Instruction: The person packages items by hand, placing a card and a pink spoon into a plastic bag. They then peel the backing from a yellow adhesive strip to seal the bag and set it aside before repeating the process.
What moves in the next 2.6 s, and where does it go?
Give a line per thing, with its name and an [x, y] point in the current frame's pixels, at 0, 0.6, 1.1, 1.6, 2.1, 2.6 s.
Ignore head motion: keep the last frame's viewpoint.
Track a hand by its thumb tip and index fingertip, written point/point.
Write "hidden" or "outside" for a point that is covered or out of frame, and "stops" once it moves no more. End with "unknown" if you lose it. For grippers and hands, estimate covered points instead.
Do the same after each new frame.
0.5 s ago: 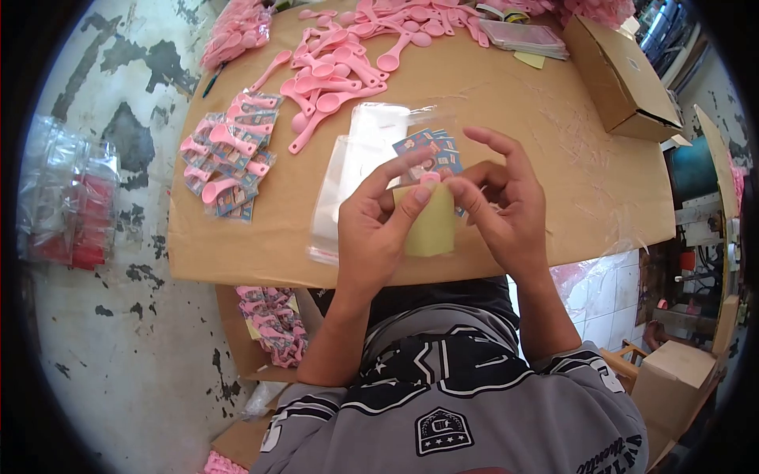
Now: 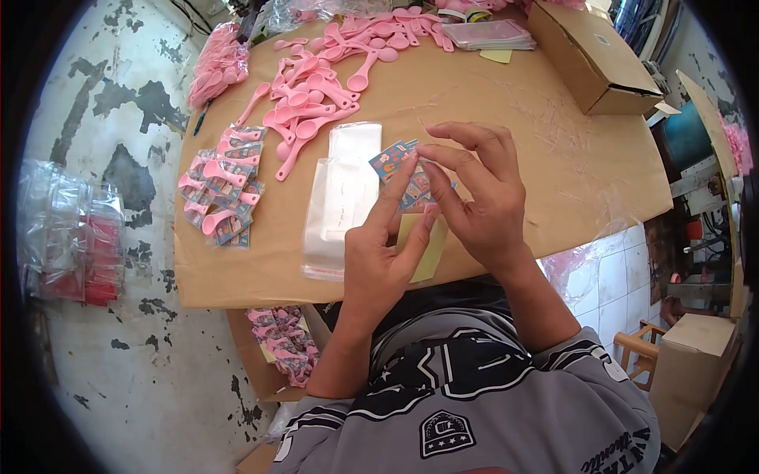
clear plastic bag with yellow-backed card and pink spoon: [423, 243] [425, 242] [409, 227] [415, 234] [411, 234] [413, 222]
thin clear adhesive backing strip: [422, 130] [519, 137] hidden hidden hidden hidden
left hand: [424, 219]/[402, 161] [430, 219]/[415, 180] [404, 205]/[403, 184] [387, 215]/[390, 202] [362, 219]/[379, 222] [383, 215]/[360, 177]
right hand: [432, 171]/[431, 148] [535, 117]/[523, 110] [430, 195]/[424, 189] [435, 193]/[425, 192] [423, 205]/[421, 206] [427, 198]/[423, 168]

